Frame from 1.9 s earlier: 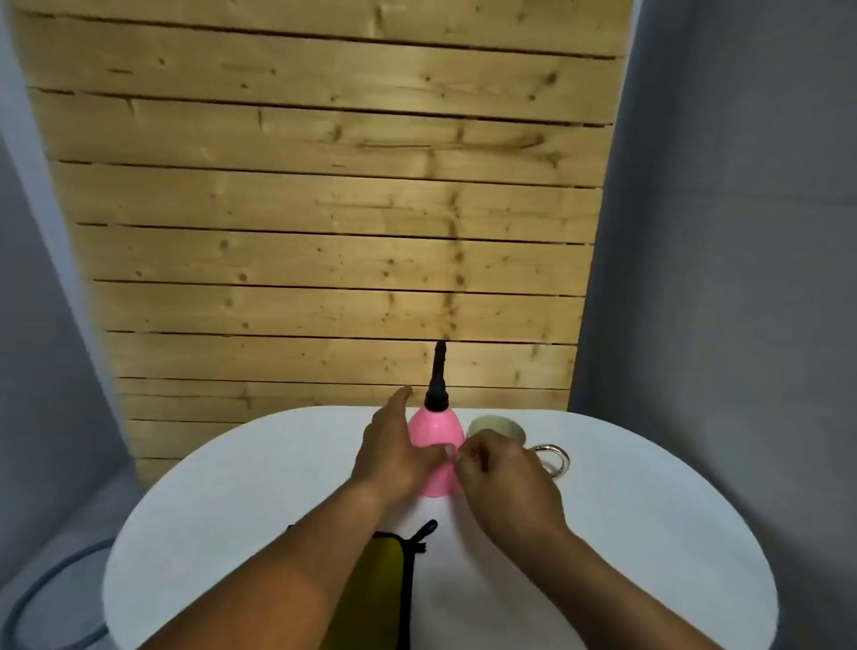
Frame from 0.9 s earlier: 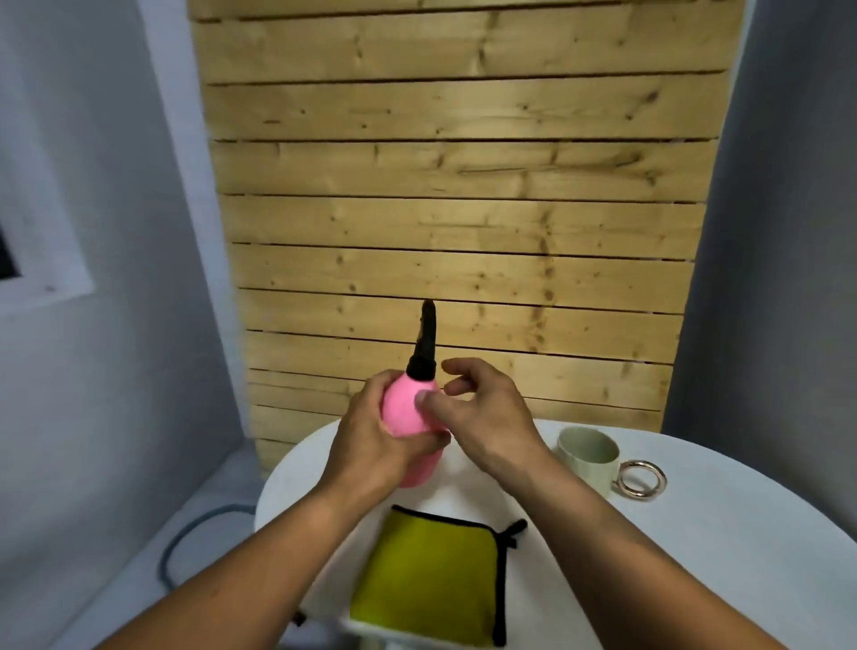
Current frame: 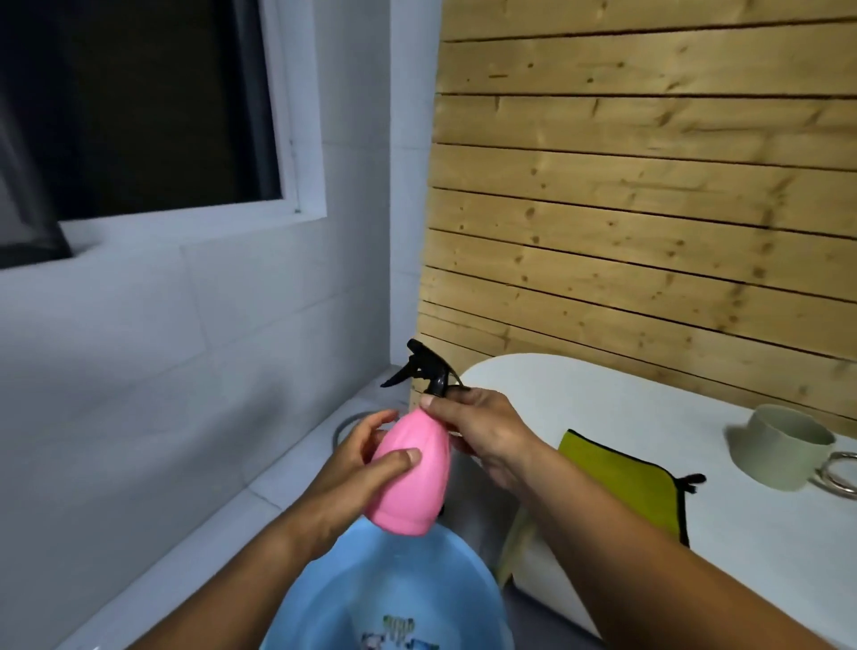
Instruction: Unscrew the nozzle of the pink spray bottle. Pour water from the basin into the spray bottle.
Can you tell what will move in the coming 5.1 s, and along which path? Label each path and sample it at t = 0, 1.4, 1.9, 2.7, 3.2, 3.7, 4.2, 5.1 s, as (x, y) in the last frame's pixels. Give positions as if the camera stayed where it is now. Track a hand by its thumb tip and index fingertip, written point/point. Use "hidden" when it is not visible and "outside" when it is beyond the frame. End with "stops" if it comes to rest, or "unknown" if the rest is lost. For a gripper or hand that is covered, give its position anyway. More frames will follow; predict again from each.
pink spray bottle body: (410, 473) (387, 455) (395, 456) (394, 484) (406, 471) (428, 444) (552, 403) (730, 391)
black spray nozzle with tube: (427, 366) (424, 347) (431, 352) (588, 385) (548, 407) stops
left hand: (416, 450)/(405, 408) (391, 455)/(389, 423) (415, 445)/(405, 410) (411, 519)/(391, 440) (423, 510)/(397, 430) (445, 482)/(413, 406) (564, 433)/(515, 364) (724, 422)/(677, 354)
right hand: (417, 397)/(426, 402) (422, 378)/(427, 382) (426, 378)/(425, 391) (571, 396)/(571, 401) (533, 409)/(540, 414) (580, 391)/(585, 397) (735, 392)/(727, 383) (831, 430)/outside

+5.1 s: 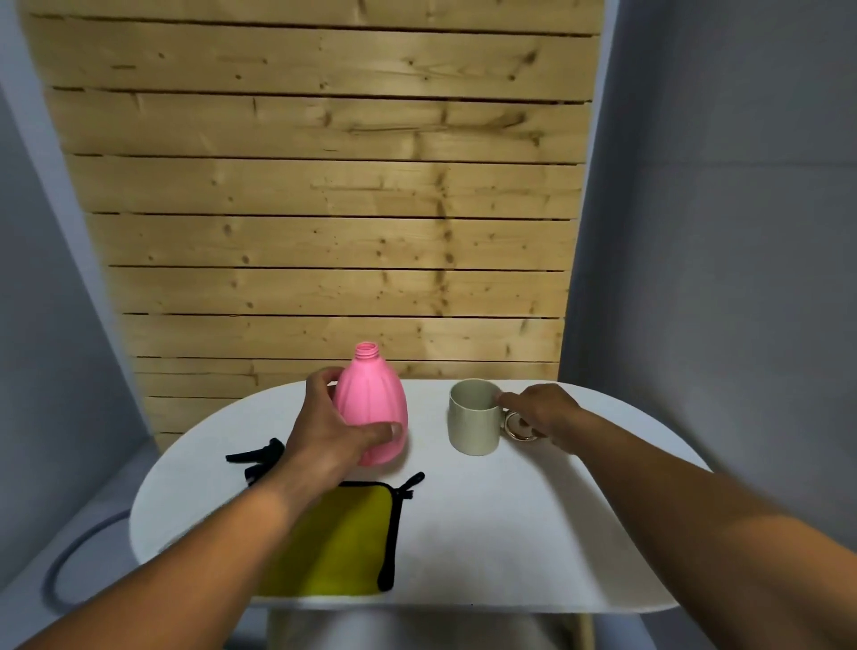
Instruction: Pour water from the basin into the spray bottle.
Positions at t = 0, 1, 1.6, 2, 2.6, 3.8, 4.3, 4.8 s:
pink spray bottle body: (371, 407) outside outside outside outside outside outside outside
pale green mug with gold ring handle: (475, 417) outside outside outside outside outside outside outside
left hand: (398, 429)/(348, 371) outside outside outside outside outside outside outside
right hand: (499, 394)/(524, 418) (5, 548)/(54, 576) outside outside outside outside outside outside

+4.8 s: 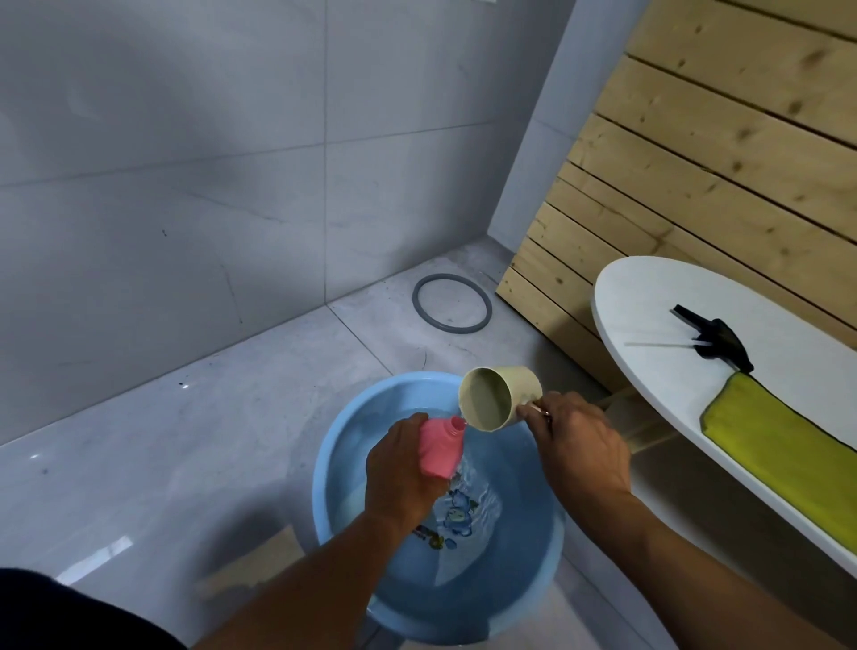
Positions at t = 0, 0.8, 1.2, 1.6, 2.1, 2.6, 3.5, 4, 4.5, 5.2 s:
pink spray bottle body: (441, 449) (438, 447) (437, 447) (438, 449) (438, 449) (435, 449) (404, 438) (397, 446) (395, 452) (431, 442)
pale green mug with gold ring handle: (498, 398) (494, 395) (491, 394) (488, 393) (480, 389) (470, 383) (456, 441) (446, 446) (453, 430) (486, 402)
left hand: (462, 469)/(429, 420) (462, 463)/(429, 419) (462, 461)/(428, 418) (461, 468)/(428, 422) (460, 471)/(429, 427) (456, 478)/(429, 435) (430, 457)/(398, 418) (422, 467)/(383, 423) (420, 473)/(386, 429) (453, 475)/(416, 416)
right hand: (526, 404)/(537, 410) (519, 403)/(533, 408) (513, 407)/(530, 410) (511, 412)/(529, 414) (507, 409)/(525, 407) (512, 418)/(520, 409) (473, 463)/(468, 457) (455, 472)/(450, 479) (480, 434)/(481, 458) (522, 405)/(547, 438)

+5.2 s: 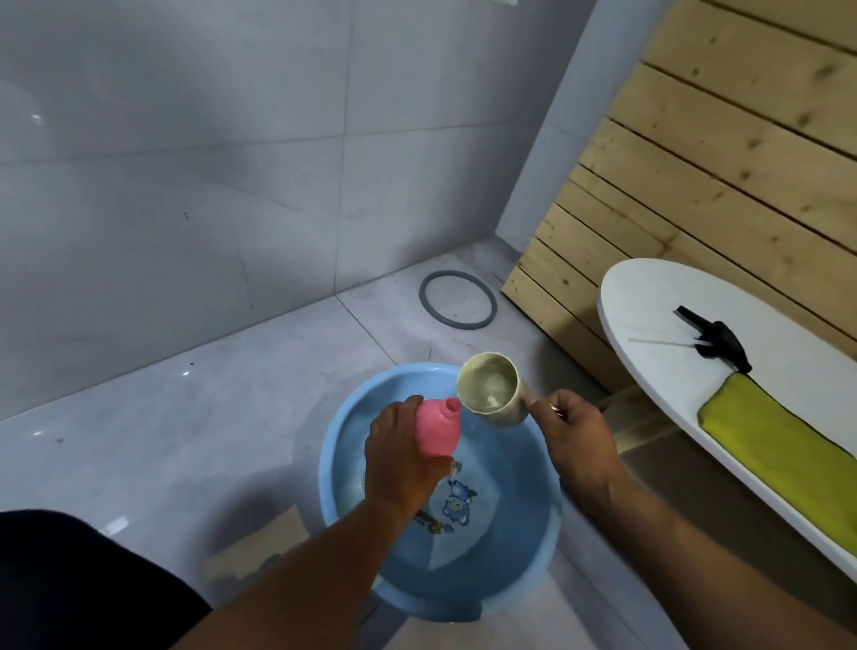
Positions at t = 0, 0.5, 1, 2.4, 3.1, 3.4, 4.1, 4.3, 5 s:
pink spray bottle body: (437, 428) (439, 430) (437, 432) (439, 432) (442, 431) (442, 430) (441, 431) (440, 432) (410, 429)
pale green mug with gold ring handle: (493, 389) (495, 389) (496, 383) (495, 382) (495, 378) (495, 375) (485, 367) (479, 367) (457, 431)
left hand: (457, 459)/(423, 402) (459, 457)/(426, 404) (457, 456)/(425, 412) (462, 452)/(429, 414) (466, 455)/(434, 418) (465, 454)/(434, 419) (468, 460)/(434, 416) (470, 466)/(433, 417) (436, 450)/(408, 413)
right hand: (527, 393)/(550, 425) (529, 394)/(550, 423) (528, 389)/(546, 415) (522, 390)/(535, 401) (519, 386)/(536, 395) (519, 385)/(537, 394) (507, 390)/(523, 390) (504, 394)/(521, 394) (489, 433)/(481, 456)

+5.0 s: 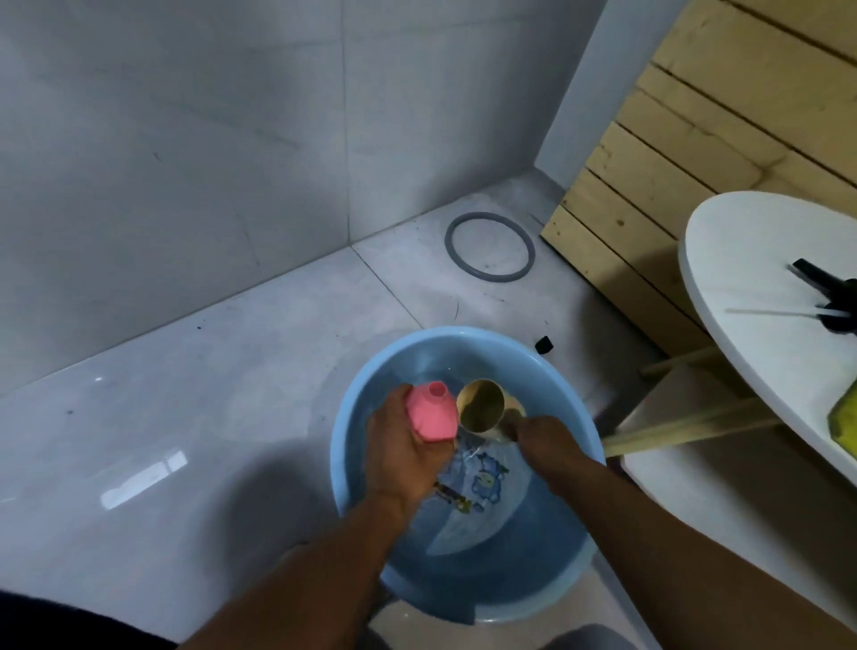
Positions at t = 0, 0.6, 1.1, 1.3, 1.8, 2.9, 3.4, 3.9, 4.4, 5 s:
pink spray bottle body: (431, 411) (425, 413) (420, 423) (430, 421) (450, 420) (451, 423) (453, 424) (455, 422) (461, 422) (462, 422)
pale green mug with gold ring handle: (487, 409) (477, 419) (485, 390) (497, 379) (509, 374) (516, 370) (517, 366) (517, 362) (515, 359) (512, 357)
left hand: (462, 436)/(429, 393) (455, 438)/(411, 388) (449, 455)/(414, 401) (455, 456)/(425, 405) (480, 449)/(446, 403) (483, 452)/(445, 404) (484, 456)/(448, 407) (485, 457)/(448, 398) (489, 453)/(452, 401) (490, 454)/(455, 403)
right hand: (525, 414)/(515, 437) (491, 452)/(490, 450) (516, 408)/(508, 429) (538, 396)/(530, 421) (550, 393)/(553, 417) (553, 388)/(562, 407) (552, 389)/(563, 403) (555, 388)/(562, 394) (552, 390)/(560, 391) (550, 401)/(558, 392)

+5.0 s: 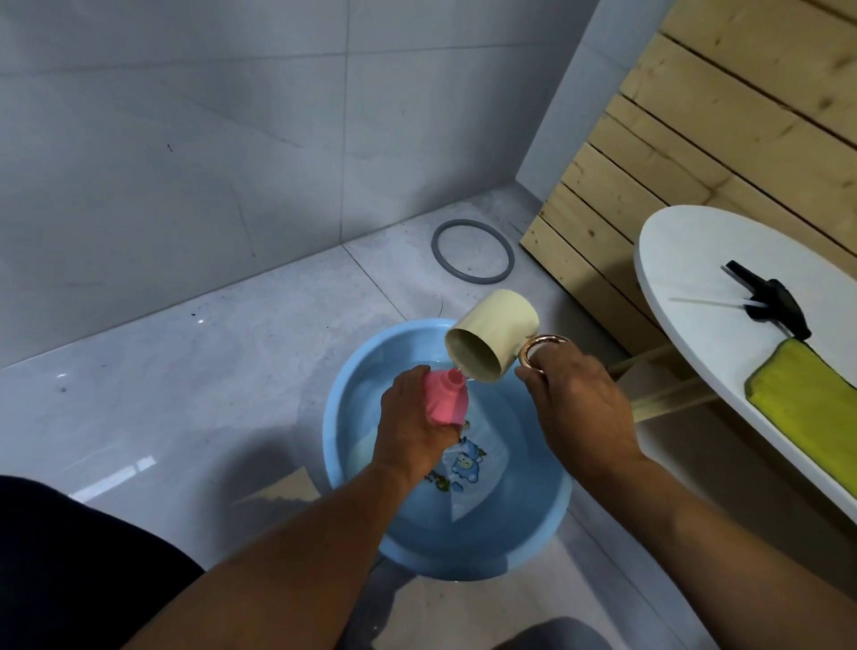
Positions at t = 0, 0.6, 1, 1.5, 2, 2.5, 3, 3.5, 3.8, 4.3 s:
pink spray bottle body: (446, 397) (445, 397) (424, 398) (413, 405) (409, 402) (426, 394) (433, 395) (435, 396) (434, 394) (433, 402)
pale green mug with gold ring handle: (491, 334) (484, 331) (480, 381) (473, 409) (453, 381) (481, 349) (489, 346) (488, 339) (487, 340) (492, 350)
left hand: (470, 425)/(439, 381) (469, 427)/(439, 379) (450, 423)/(418, 379) (433, 428)/(402, 381) (434, 425)/(402, 381) (448, 420)/(419, 386) (458, 423)/(424, 385) stops
right hand: (522, 370)/(530, 364) (524, 383)/(536, 375) (498, 391)/(506, 409) (492, 426)/(489, 423) (478, 392)/(477, 415) (514, 369)/(526, 396) (520, 365)/(526, 385) (518, 360)/(528, 377) (518, 361)/(526, 377) (519, 362)/(524, 386)

